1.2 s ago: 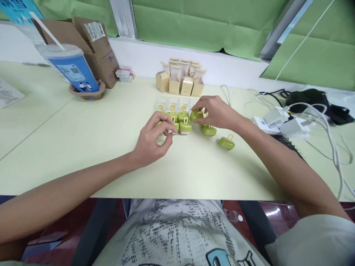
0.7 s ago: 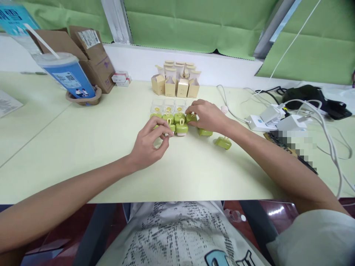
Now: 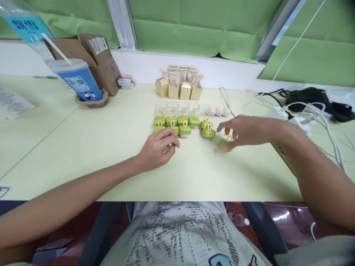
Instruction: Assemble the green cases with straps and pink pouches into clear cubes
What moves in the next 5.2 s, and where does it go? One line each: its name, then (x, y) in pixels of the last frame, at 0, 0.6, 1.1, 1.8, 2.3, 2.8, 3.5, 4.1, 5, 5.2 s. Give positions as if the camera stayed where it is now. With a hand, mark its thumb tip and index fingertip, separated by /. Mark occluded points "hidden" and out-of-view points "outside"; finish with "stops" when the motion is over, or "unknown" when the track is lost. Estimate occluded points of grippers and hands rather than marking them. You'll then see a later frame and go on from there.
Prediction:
green case with strap: (224, 145) (193, 157) (185, 151) (186, 155) (186, 155) (186, 153) (187, 160) (187, 161) (188, 150) (186, 147)
pink pouch: (226, 112) (226, 112) (231, 111) (190, 150) (191, 152) (190, 151) (186, 158) (187, 159) (187, 150) (185, 147)
left hand: (172, 143)/(177, 149) (187, 161)/(190, 155) (182, 157)/(186, 146) (186, 163)/(185, 148) (187, 162)/(182, 149) (186, 162)/(183, 146) (179, 157)/(180, 155) (178, 157)/(182, 156) (188, 156)/(184, 148) (187, 152)/(184, 144)
right hand: (218, 145)/(217, 135) (207, 135)/(203, 133) (229, 111)/(231, 102) (193, 158)/(184, 149) (189, 156)/(185, 150) (189, 154)/(185, 148) (187, 160)/(183, 159) (188, 160)/(184, 160) (188, 161)/(189, 146) (191, 154)/(192, 145)

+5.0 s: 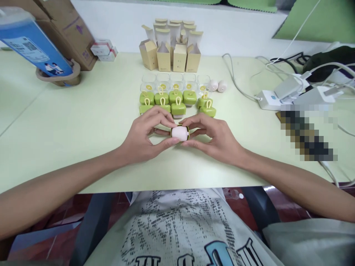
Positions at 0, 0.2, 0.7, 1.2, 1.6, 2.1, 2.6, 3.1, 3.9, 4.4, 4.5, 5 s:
green case with strap: (180, 134) (178, 130) (176, 135) (178, 136) (182, 133) (197, 110) (195, 105) (193, 108) stops
green case with strap: (208, 112) (208, 112) (208, 112) (208, 112) (208, 112) (208, 112) (208, 112) (208, 112) (208, 114) (216, 157) (218, 164) (199, 147)
green case with strap: (205, 103) (205, 103) (205, 103) (205, 103) (205, 103) hidden hidden hidden (205, 104) (214, 142) (212, 145) (212, 135)
pink pouch: (179, 134) (177, 129) (176, 134) (177, 136) (176, 133) (189, 110) hidden hidden hidden hidden hidden hidden
left hand: (180, 141)/(176, 131) (180, 135)/(176, 125) (184, 141)/(183, 130) (183, 140)/(183, 134) (184, 140)/(183, 129) (182, 143)/(183, 129) (174, 139)/(179, 144) (175, 141)/(180, 146) (174, 141)/(180, 148) (189, 167)/(205, 157) (197, 188)/(218, 170) (197, 165)/(210, 169)
right hand: (181, 147)/(183, 128) (185, 137)/(186, 127) (183, 140)/(184, 134) (186, 141)/(183, 137) (183, 138)/(182, 126) (188, 122)/(193, 102) (194, 113)/(191, 99) (192, 114)/(189, 104) (207, 102)/(200, 96) (200, 123)/(201, 126) (204, 111)/(208, 120) (218, 92)/(222, 82)

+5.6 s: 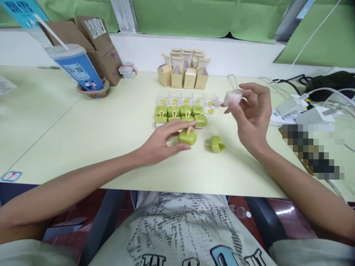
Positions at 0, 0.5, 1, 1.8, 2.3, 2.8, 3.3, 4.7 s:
pink pouch: (233, 98) (205, 131) (194, 138) (192, 140) (193, 142) (188, 143) (188, 142) (186, 140)
left hand: (191, 147)/(198, 127) (186, 128)/(186, 127) (189, 136)/(195, 129) (189, 143)/(195, 130) (191, 144)/(193, 132) (189, 145)/(193, 134) (189, 146)/(193, 133) (199, 144)/(191, 136)
right hand: (233, 103)/(236, 90) (201, 143)/(203, 126) (194, 143)/(189, 135) (194, 145)/(188, 138) (196, 144)/(190, 143) (190, 145)/(185, 140) (192, 145)/(184, 139) (198, 145)/(191, 142)

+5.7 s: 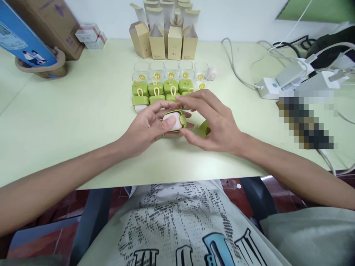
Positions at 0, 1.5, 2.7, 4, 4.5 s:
green case with strap: (177, 121) (204, 88) stops
green case with strap: (205, 129) (205, 129) (208, 131) (174, 127) (173, 126)
pink pouch: (211, 74) (211, 74) (211, 74) (183, 127) (182, 124)
left hand: (179, 120)/(179, 110) (172, 142)/(186, 143) (187, 155)/(210, 145) (179, 136)/(174, 119) (178, 137)/(167, 120)
right hand: (180, 130)/(173, 108) (202, 97)/(200, 83) (219, 79)/(215, 66) (181, 136)/(173, 123) (179, 130)/(174, 121)

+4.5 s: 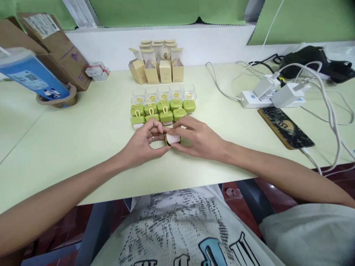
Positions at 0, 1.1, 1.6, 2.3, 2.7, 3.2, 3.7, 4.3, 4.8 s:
green case with strap: (168, 139) (168, 140) (167, 142) (171, 139) (177, 127) (182, 122) (186, 110) (192, 115) (192, 115)
pink pouch: (174, 137) (170, 139) (169, 141) (167, 137) (172, 127) (176, 121) (180, 109) hidden hidden
left hand: (171, 148)/(161, 135) (174, 146)/(173, 136) (174, 146)/(173, 138) (175, 142)/(170, 132) (172, 143)/(174, 122) (165, 145)/(168, 115) (165, 149)/(182, 132) (158, 136)/(168, 136) (150, 125)/(157, 123)
right hand: (171, 142)/(166, 135) (176, 144)/(176, 139) (172, 147)/(172, 142) (171, 150)/(169, 132) (170, 141)/(178, 123) (175, 136)/(185, 116) (181, 121)/(188, 102) (196, 122)/(191, 115) (191, 123)/(188, 108)

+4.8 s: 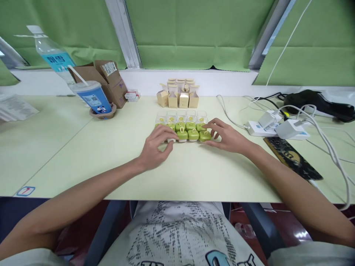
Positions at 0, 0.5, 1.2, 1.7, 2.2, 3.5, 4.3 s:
green case with strap: (160, 127) (160, 127) (160, 127) (160, 127) (160, 127) (163, 106) (161, 110)
left hand: (172, 140)/(178, 139) (157, 119)/(155, 114) (157, 119)/(156, 114) (157, 122)/(156, 115) (154, 123)/(158, 120) (164, 102)/(161, 100) (160, 107)/(159, 104)
right hand: (203, 142)/(201, 129) (207, 122)/(208, 115) (206, 119)/(205, 112) (205, 116)/(205, 112) (212, 119)/(205, 121) (222, 117)/(218, 115) (220, 118)/(216, 117)

